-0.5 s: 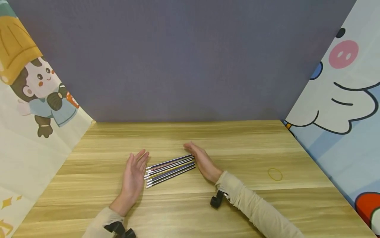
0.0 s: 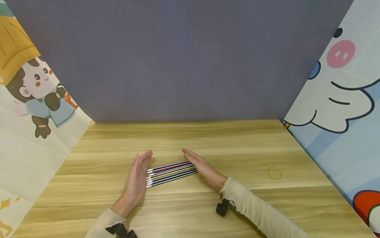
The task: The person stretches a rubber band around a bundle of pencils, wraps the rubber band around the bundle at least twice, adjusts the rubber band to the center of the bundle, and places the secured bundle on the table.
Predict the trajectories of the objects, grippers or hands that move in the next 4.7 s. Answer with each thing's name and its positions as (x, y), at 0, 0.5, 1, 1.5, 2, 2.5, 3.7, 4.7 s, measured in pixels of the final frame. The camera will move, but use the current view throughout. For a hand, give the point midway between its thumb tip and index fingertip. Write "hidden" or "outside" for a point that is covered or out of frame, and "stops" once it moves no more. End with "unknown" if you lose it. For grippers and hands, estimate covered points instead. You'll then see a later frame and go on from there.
bundle of striped pencils: (171, 174) (172, 174) (180, 177) (182, 177) (198, 179) (198, 180) (202, 183) (201, 184)
left hand: (144, 155) (146, 155) (152, 156) (157, 158) (174, 160) (175, 154) (175, 166) (182, 175)
right hand: (186, 153) (182, 153) (195, 156) (199, 158) (220, 165) (217, 155) (220, 162) (224, 180)

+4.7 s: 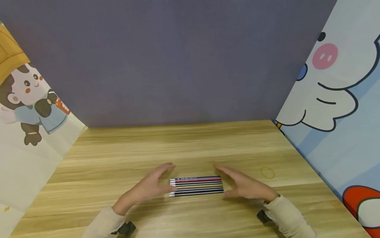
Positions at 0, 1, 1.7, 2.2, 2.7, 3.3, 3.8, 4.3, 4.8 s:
bundle of striped pencils: (197, 186) (195, 185) (195, 189) (195, 189) (197, 195) (199, 194) (197, 202) stops
left hand: (177, 178) (180, 190) (183, 192) (188, 198) (202, 211) (209, 213) (213, 215) (211, 215) (213, 207)
right hand: (219, 181) (214, 187) (210, 194) (205, 194) (204, 170) (207, 164) (199, 179) (202, 170) (201, 171)

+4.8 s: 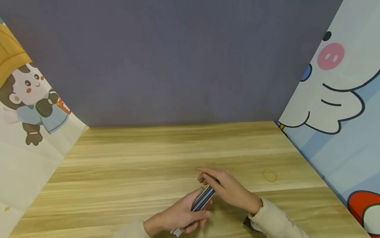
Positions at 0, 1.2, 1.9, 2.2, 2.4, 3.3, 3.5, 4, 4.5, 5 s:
bundle of striped pencils: (198, 206) (186, 186) (183, 186) (183, 186) (183, 186) (183, 187) (184, 187) (185, 187) (187, 191) (188, 193)
yellow rubber band: (270, 175) (270, 175) (268, 176) (266, 179) (262, 173) (255, 167) (246, 174) (228, 175) (202, 170) (205, 176)
left hand: (213, 210) (200, 188) (199, 186) (199, 186) (199, 187) (198, 188) (199, 188) (200, 190) (201, 199) (202, 204)
right hand: (201, 174) (226, 163) (270, 178) (271, 174) (262, 166) (256, 164) (247, 169) (231, 174) (204, 170) (204, 182)

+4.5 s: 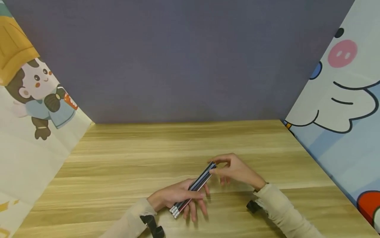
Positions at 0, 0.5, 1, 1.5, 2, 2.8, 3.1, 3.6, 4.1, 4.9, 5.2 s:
bundle of striped pencils: (195, 188) (197, 191) (195, 185) (194, 179) (199, 192) (184, 176) (187, 178) (191, 184) (187, 173) (195, 182) (195, 193)
yellow rubber band: (211, 167) (214, 173) (216, 168) (211, 158) (220, 180) (205, 169) (210, 165) (215, 165) (211, 159) (217, 170) (216, 182)
left hand: (209, 196) (210, 201) (210, 194) (208, 185) (208, 199) (192, 180) (201, 179) (206, 186) (203, 174) (207, 182) (200, 198)
right hand: (212, 168) (212, 179) (222, 173) (217, 162) (217, 187) (206, 184) (214, 186) (219, 174) (215, 171) (216, 178) (213, 189)

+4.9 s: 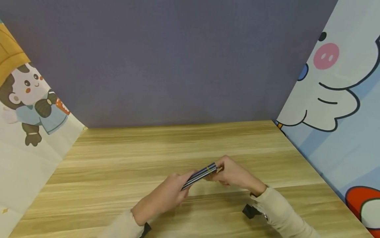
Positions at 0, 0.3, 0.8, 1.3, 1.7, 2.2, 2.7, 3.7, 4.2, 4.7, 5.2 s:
bundle of striped pencils: (188, 183) (188, 194) (184, 185) (177, 174) (186, 177) (189, 161) (191, 161) (197, 163) (196, 163) (197, 165) (199, 167)
yellow rubber band: (208, 170) (208, 182) (202, 173) (195, 161) (205, 165) (211, 160) (212, 160) (211, 161) (212, 161) (211, 163) (210, 166)
left hand: (200, 182) (193, 199) (183, 185) (176, 176) (191, 186) (171, 145) (170, 144) (177, 149) (177, 149) stops
right hand: (208, 179) (206, 190) (208, 174) (209, 166) (206, 164) (208, 161) (213, 159) (211, 162) (215, 162) (212, 164) (211, 167)

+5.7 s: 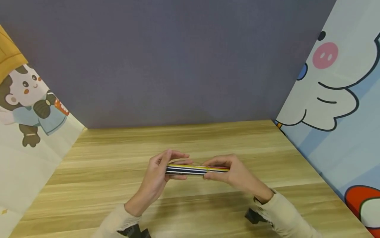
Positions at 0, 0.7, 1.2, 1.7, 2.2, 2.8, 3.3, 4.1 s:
bundle of striped pencils: (198, 171) (198, 175) (198, 176) (196, 180) (196, 178) (195, 176) (195, 175) (196, 181)
yellow rubber band: (207, 170) (208, 176) (206, 176) (208, 181) (205, 179) (203, 177) (203, 175) (200, 181)
left hand: (178, 154) (185, 161) (182, 159) (187, 165) (185, 163) (189, 164) (190, 177) (189, 180)
right hand: (206, 171) (203, 179) (205, 182) (200, 188) (204, 186) (201, 182) (207, 179) (208, 184)

